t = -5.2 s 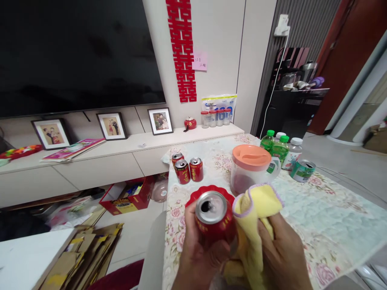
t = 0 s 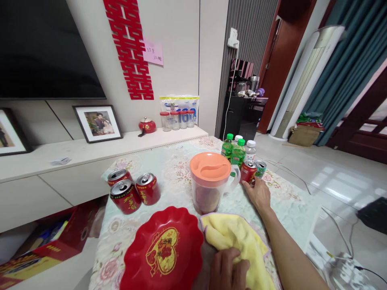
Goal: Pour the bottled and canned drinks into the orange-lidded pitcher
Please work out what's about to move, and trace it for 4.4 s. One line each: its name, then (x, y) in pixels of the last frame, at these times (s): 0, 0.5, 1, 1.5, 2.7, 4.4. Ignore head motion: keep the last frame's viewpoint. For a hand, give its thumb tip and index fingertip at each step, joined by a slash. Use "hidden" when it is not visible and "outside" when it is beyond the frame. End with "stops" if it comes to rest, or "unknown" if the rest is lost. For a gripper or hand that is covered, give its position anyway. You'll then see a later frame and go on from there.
red drink can: (148, 189) (148, 189) (148, 189) (148, 189) (163, 232) (170, 229)
clear pitcher with orange lid: (209, 184) (209, 184) (209, 184) (209, 184) (209, 184) (227, 194)
right hand: (244, 181)/(250, 179) (245, 180)/(252, 182) (254, 182)/(261, 181) (252, 184)/(258, 180) unknown

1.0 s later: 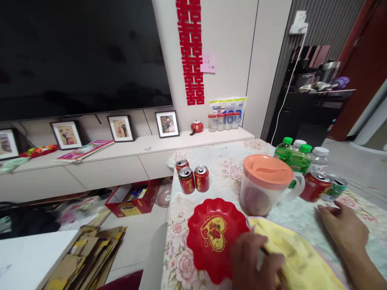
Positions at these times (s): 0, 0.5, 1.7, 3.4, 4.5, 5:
red drink can: (201, 179) (201, 179) (216, 214) (221, 215) stops
clear pitcher with orange lid: (264, 186) (264, 186) (264, 186) (289, 197) (266, 203) (257, 203)
left hand: (276, 271)/(280, 258) (198, 180)/(199, 161) (220, 219)/(213, 201) (224, 222)/(209, 201) stops

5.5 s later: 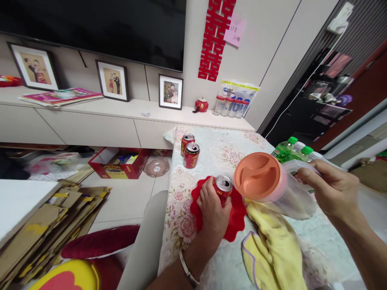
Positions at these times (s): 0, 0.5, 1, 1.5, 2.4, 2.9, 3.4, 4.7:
right hand: (296, 169)/(302, 182) (290, 168)/(302, 179) (286, 167)/(300, 178) (284, 166)/(300, 176) (282, 165)/(297, 174) (285, 167)/(300, 179) (293, 167)/(299, 176) (298, 164)/(301, 174)

